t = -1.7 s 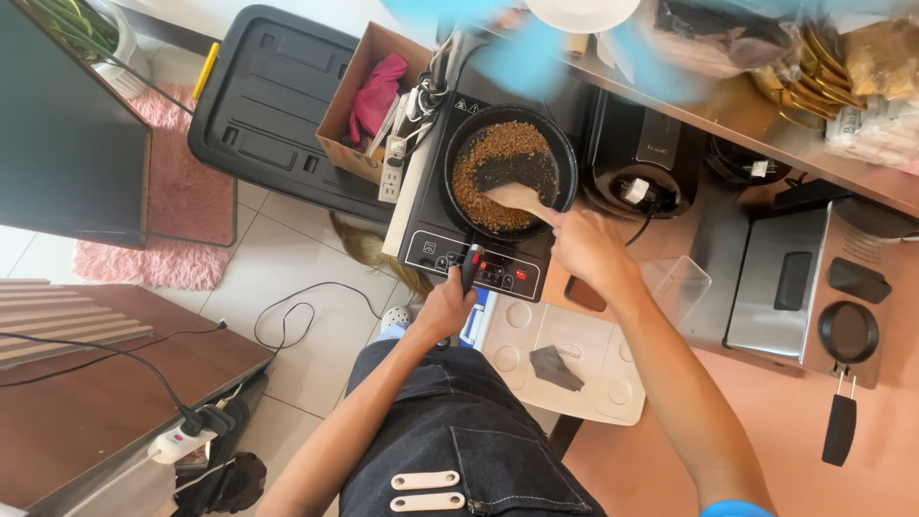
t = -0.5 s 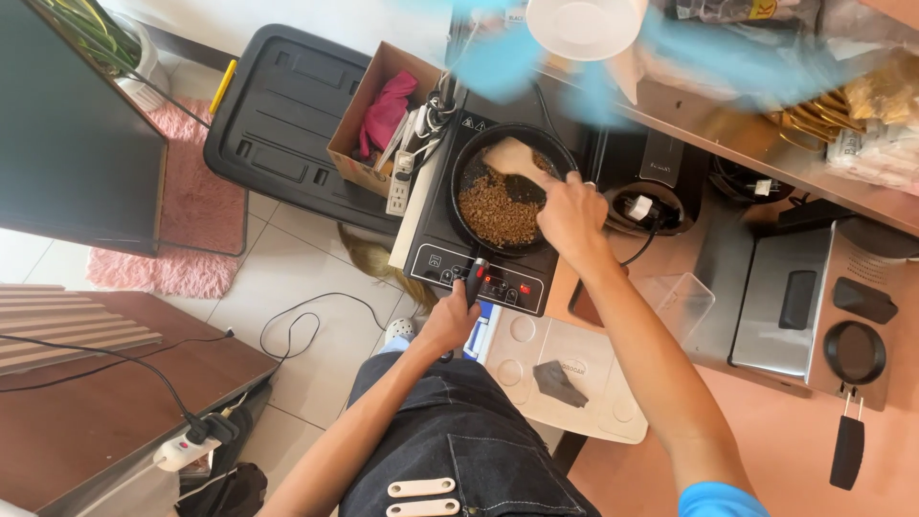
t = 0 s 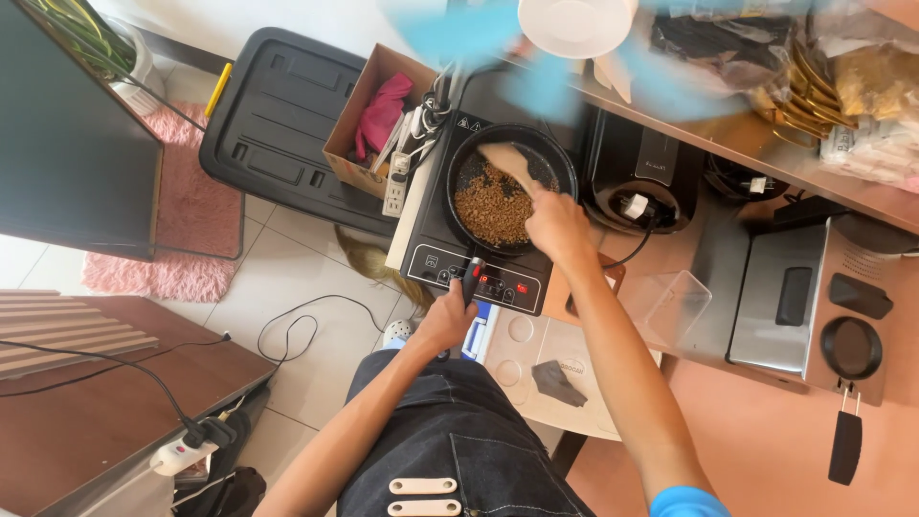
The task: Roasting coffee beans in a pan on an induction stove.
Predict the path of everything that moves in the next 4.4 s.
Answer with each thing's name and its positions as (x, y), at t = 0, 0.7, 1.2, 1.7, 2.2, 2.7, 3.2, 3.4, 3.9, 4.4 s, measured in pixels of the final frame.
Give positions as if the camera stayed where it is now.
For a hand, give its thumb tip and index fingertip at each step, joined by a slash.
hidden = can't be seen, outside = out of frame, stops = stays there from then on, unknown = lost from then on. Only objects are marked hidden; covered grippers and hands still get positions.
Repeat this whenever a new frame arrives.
wooden spatula: (511, 164) (530, 218) (531, 203) (536, 220) (542, 245) (506, 218) (512, 205) (531, 161) (541, 208) (535, 235)
right hand: (543, 218)/(540, 186) (571, 264)/(570, 257) (553, 250)/(550, 231) (568, 257)/(562, 244) (574, 270)/(567, 259) (555, 254)/(546, 233) (550, 233)/(543, 218) (554, 204)/(550, 190) (586, 241)/(570, 225) (574, 265)/(577, 263)

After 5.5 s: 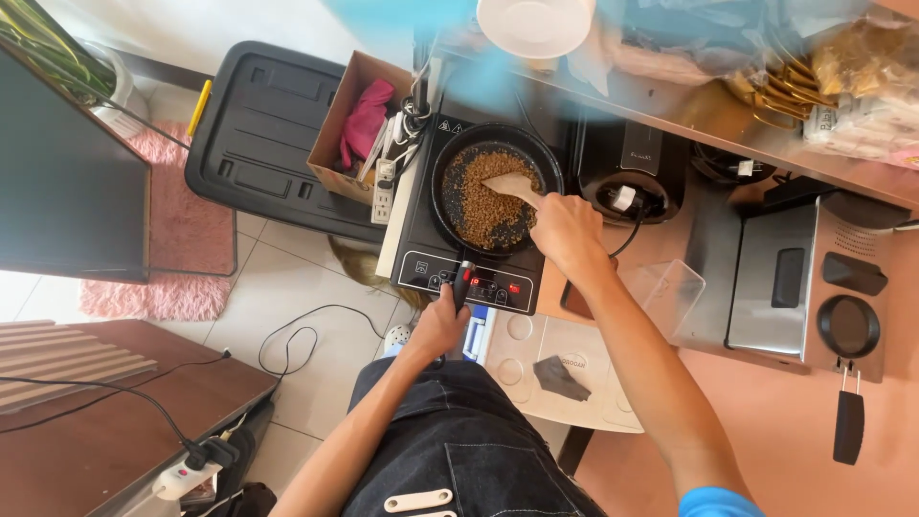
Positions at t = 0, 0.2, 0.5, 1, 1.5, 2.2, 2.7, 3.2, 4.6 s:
wooden spatula: (515, 188) (512, 185) (508, 170) (507, 158) (477, 199) (536, 181) (537, 179) (518, 152) (507, 235)
right hand: (544, 222)/(543, 214) (540, 218)/(539, 214) (539, 210)/(540, 204) (541, 199)/(540, 189) (522, 227)/(512, 212) (566, 223)/(563, 210) (566, 216)/(564, 202) (547, 201)/(542, 196) (531, 246)/(529, 235)

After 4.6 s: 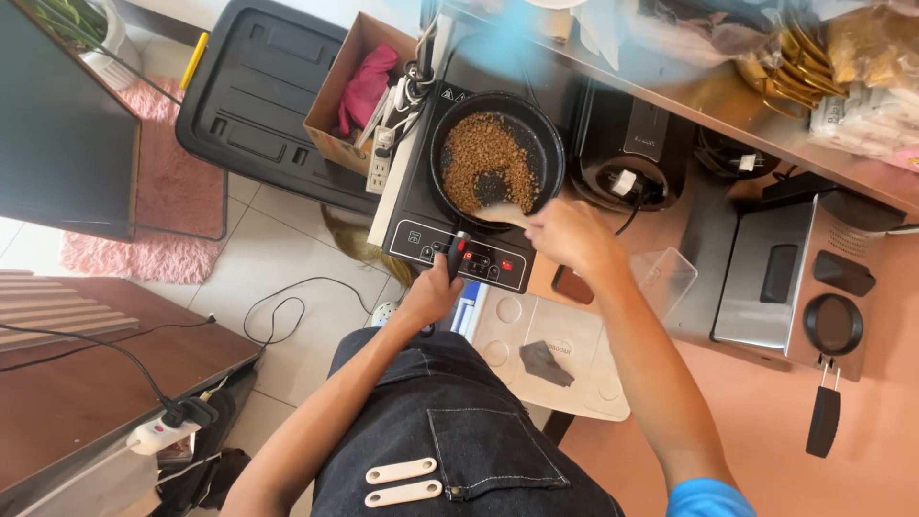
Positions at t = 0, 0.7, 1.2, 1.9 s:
wooden spatula: (507, 215) (483, 190) (524, 207) (528, 210)
right hand: (530, 228)/(529, 217) (522, 219)/(514, 204) (568, 229)/(557, 222) (581, 206)/(566, 199)

